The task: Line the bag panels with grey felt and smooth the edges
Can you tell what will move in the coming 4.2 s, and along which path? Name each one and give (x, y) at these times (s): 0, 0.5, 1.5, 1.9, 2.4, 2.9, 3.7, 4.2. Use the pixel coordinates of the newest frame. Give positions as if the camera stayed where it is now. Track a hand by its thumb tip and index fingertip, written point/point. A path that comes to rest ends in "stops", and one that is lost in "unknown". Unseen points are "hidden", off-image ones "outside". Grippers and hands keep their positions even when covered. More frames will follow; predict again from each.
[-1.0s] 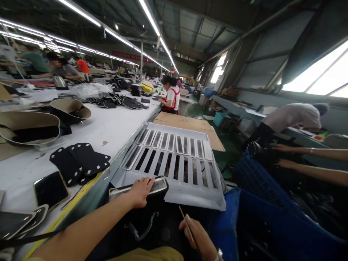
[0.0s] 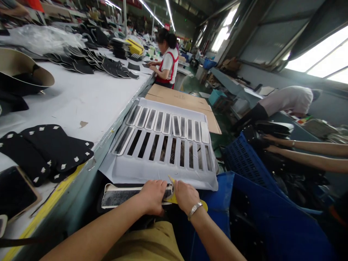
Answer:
yellow plastic scraper: (176, 196) (174, 191) (180, 188) (178, 190) (177, 190) (179, 187) (180, 185) (184, 188)
left hand: (164, 213)/(167, 187) (167, 211)/(169, 175) (168, 210)/(166, 182) (170, 209)/(167, 179) (171, 205)/(167, 179) (172, 202)/(169, 183) (170, 210)/(170, 178) (169, 212)/(173, 183)
right hand: (177, 185)/(176, 187) (172, 179)/(172, 182) (168, 180)/(172, 182) (170, 178)/(173, 182) (171, 179)/(172, 182) (168, 178)/(172, 181) (171, 175)/(173, 179) (179, 174)/(181, 182)

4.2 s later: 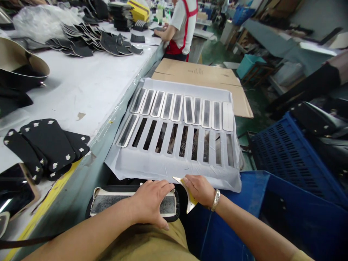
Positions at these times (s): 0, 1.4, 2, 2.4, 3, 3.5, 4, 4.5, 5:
yellow plastic scraper: (190, 196) (182, 192) (184, 194) (184, 189) (183, 198) (183, 199) (185, 197) (186, 187) (187, 190)
left hand: (166, 229)/(174, 189) (167, 224)/(167, 182) (168, 227)/(164, 185) (168, 225)/(165, 180) (168, 216)/(169, 181) (166, 216)/(168, 183) (167, 219)/(168, 186) (167, 224)/(167, 190) (169, 225)/(169, 192)
right hand: (184, 177)/(187, 186) (168, 182)/(174, 184) (168, 184)/(175, 185) (169, 178)/(175, 180) (171, 184)/(174, 186) (169, 185)/(173, 186) (169, 186)/(175, 187) (166, 188)/(174, 185) (169, 190)/(176, 186)

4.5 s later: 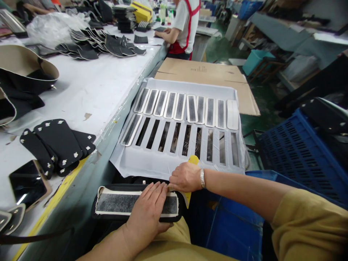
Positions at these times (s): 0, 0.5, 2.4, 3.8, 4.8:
yellow plastic scraper: (188, 185) (189, 188) (182, 178) (183, 185) (204, 199)
left hand: (169, 220)/(169, 187) (171, 222)/(171, 189) (167, 220)/(171, 189) (168, 228)/(172, 195) (170, 223)/(179, 190)
right hand: (168, 185)/(176, 182) (170, 187)/(178, 184) (186, 155)/(176, 170) (186, 164)/(176, 179) (209, 178)/(197, 189)

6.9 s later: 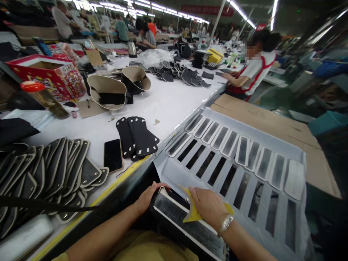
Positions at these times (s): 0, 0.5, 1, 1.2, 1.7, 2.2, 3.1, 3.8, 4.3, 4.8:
black bag with grey felt base: (188, 226) (184, 227) (184, 220) (184, 220) (186, 221) (190, 225) (168, 223) (182, 223) (180, 228) (198, 241)
yellow plastic scraper: (193, 209) (174, 198) (170, 193) (170, 193) (170, 194) (177, 202) (158, 182) outside outside (240, 259)
left hand: (156, 181)/(170, 187) (151, 181)/(164, 187) (146, 177)/(166, 187) (146, 177)/(165, 188) (148, 180)/(166, 188) (158, 188)/(166, 186) (152, 195)/(162, 183) (158, 196)/(166, 185) (206, 250)/(213, 230) (237, 256)/(228, 246)
right hand: (191, 189)/(193, 198) (165, 179)/(172, 187) (157, 177)/(165, 182) (157, 178)/(165, 181) (155, 182)/(161, 184) (162, 188)/(168, 191) (161, 157)/(152, 175) (314, 248)/(277, 252) outside/(244, 246) (230, 251)/(229, 228)

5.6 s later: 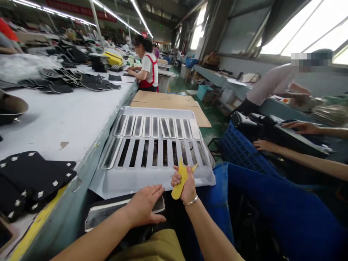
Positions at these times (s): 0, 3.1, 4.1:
yellow plastic scraper: (181, 180) (172, 201) (180, 176)
left hand: (163, 220)/(166, 190) (47, 228)/(62, 214) (83, 225)/(88, 205)
right hand: (188, 165)/(177, 167) (163, 199)/(164, 194) (173, 176)/(175, 174)

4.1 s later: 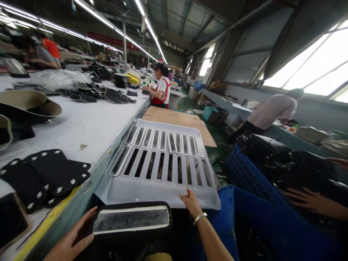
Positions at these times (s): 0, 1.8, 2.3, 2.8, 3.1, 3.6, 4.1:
black bag with grey felt base: (132, 220) (132, 228) stops
yellow plastic scraper: (188, 194) (182, 194) (188, 197) (186, 206) (186, 206) hidden hidden
black panel with white tabs: hidden hidden hidden outside outside (149, 197) (137, 188)
right hand: (181, 192)/(182, 191) (182, 201)/(182, 197) (189, 205)/(185, 202) (174, 209)/(153, 209) (178, 199)/(163, 201) (183, 199)/(181, 190) (172, 181)/(172, 182)

